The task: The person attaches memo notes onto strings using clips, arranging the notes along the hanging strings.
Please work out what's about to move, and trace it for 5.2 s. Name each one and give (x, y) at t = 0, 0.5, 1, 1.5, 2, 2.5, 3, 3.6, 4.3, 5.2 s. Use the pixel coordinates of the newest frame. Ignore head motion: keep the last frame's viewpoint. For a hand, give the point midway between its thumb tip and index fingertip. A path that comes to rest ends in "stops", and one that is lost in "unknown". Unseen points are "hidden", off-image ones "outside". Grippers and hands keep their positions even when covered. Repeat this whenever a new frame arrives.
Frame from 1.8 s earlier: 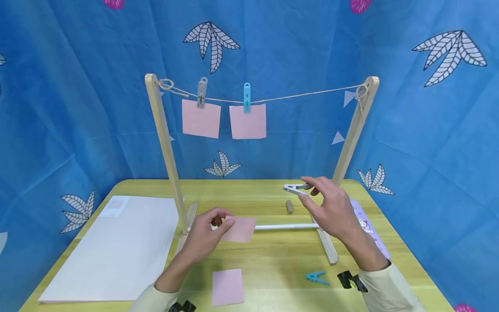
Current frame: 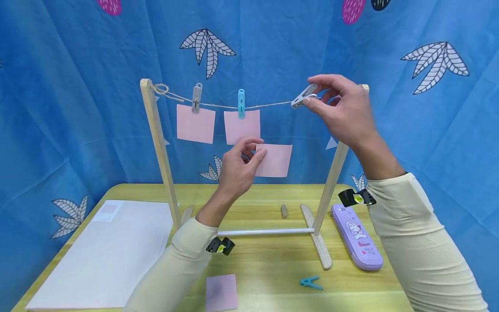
pink memo note: (273, 160) (280, 143) (281, 133) (281, 130) stops
gray plastic clip: (304, 96) (295, 87) (286, 89) (287, 88) (280, 99) (282, 101) stops
left hand: (266, 145) (273, 129) (273, 120) (271, 117) (270, 115) (270, 114) (270, 114) (265, 126) (253, 154) (241, 190)
right hand: (307, 91) (296, 81) (286, 81) (286, 79) (280, 89) (281, 92) (280, 95) (290, 96) (293, 134) (288, 191)

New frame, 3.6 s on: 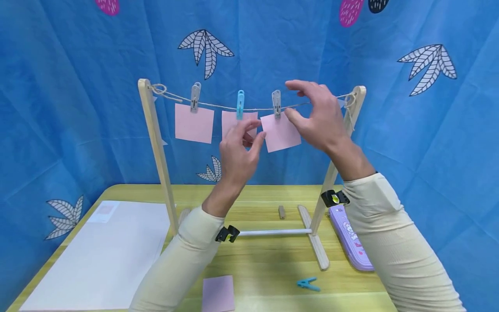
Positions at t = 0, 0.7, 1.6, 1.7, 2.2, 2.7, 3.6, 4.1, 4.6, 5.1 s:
pink memo note: (218, 294) (218, 294) (218, 294) (218, 294) (218, 294) (218, 294) (218, 294) (220, 293) (220, 293) (227, 280)
left hand: (263, 127) (252, 156) (239, 191) (237, 195) (230, 212) (229, 231) (221, 276) (216, 288) (215, 287) (223, 268)
right hand: (288, 97) (292, 135) (286, 192) (288, 197) (294, 214) (295, 237) (303, 268) (307, 279) (311, 286) (309, 279)

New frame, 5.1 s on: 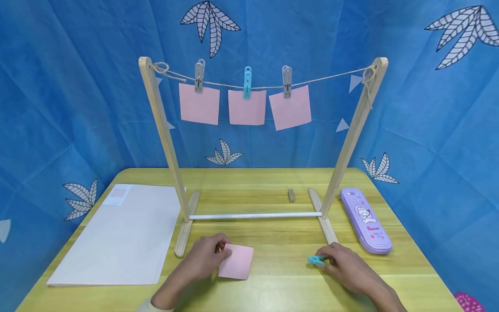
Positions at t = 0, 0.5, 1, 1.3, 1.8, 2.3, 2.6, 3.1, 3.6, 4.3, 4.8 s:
pink memo note: (236, 262) (248, 243) (264, 232) (271, 222) (281, 203) (294, 175) (305, 158) (318, 139) (330, 115) (331, 104) (331, 101)
blue plastic clip: (317, 260) (317, 239) (315, 216) (321, 200) (335, 148) (348, 106) (351, 77) (360, 61) (354, 55) (342, 63) (341, 66)
left hand: (233, 249) (245, 230) (259, 218) (265, 211) (273, 192) (284, 166) (295, 149) (309, 122) (321, 100) (321, 89) (322, 86)
right hand: (318, 261) (319, 237) (322, 215) (326, 197) (341, 146) (350, 100) (354, 71) (360, 52) (355, 47) (341, 54) (341, 56)

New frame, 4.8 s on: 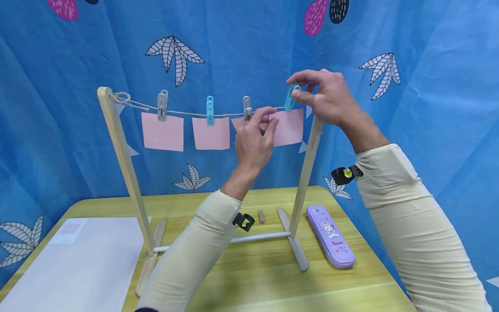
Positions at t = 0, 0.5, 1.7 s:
left hand: (278, 115) (277, 115) (251, 146)
right hand: (291, 89) (288, 98) (304, 118)

